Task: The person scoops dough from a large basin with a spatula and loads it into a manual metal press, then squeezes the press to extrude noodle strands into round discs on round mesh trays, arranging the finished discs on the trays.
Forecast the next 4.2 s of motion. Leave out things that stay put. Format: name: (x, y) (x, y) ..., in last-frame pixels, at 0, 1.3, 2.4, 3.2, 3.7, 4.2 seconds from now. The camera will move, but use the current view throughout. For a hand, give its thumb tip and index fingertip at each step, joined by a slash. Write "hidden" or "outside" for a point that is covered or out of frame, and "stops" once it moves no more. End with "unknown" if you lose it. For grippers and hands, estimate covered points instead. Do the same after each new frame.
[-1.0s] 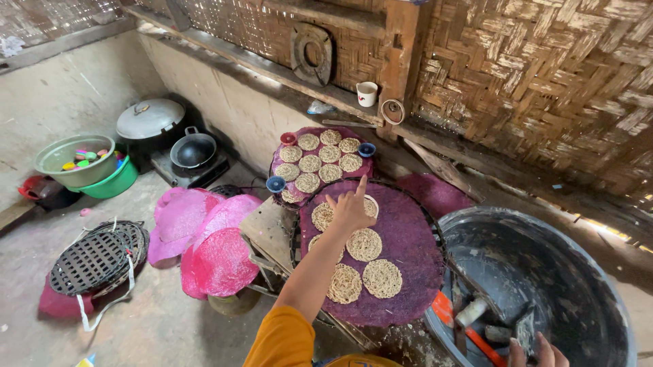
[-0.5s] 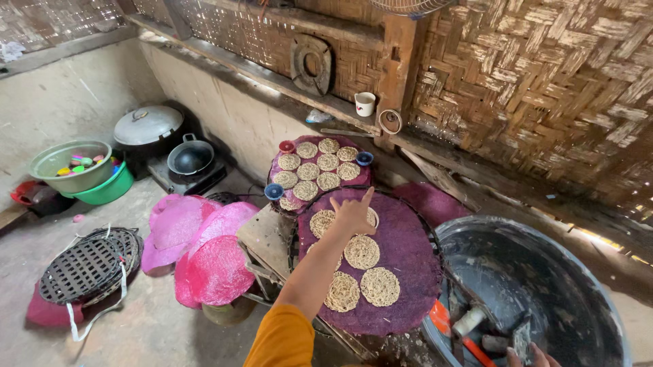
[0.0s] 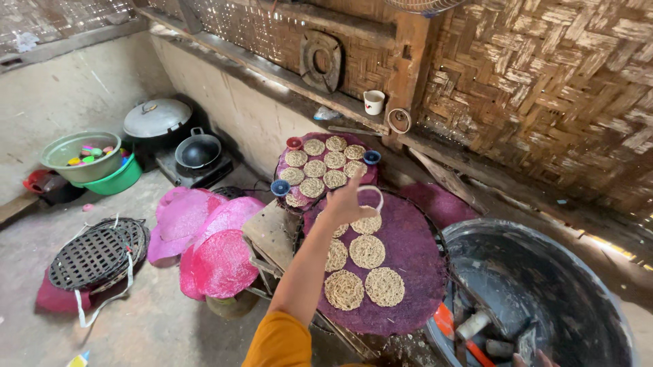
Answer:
white plastic ring mold: (368, 200) (371, 338) hidden hidden hidden hidden
round mesh tray stack with noodle discs and colored spacer cups: (324, 167) (324, 167) (324, 167) (320, 175) (323, 174) (293, 131)
left hand: (384, 215)/(365, 155) (383, 355)/(383, 318) (253, 144)/(258, 146) (277, 142)/(280, 143) (276, 139)/(281, 139) (228, 98)/(240, 95)
right hand: (502, 319)/(526, 312) (480, 321)/(498, 313) (265, 138)/(262, 147) (350, 127)/(375, 148) (364, 127)/(369, 164) (335, 91)/(341, 99)

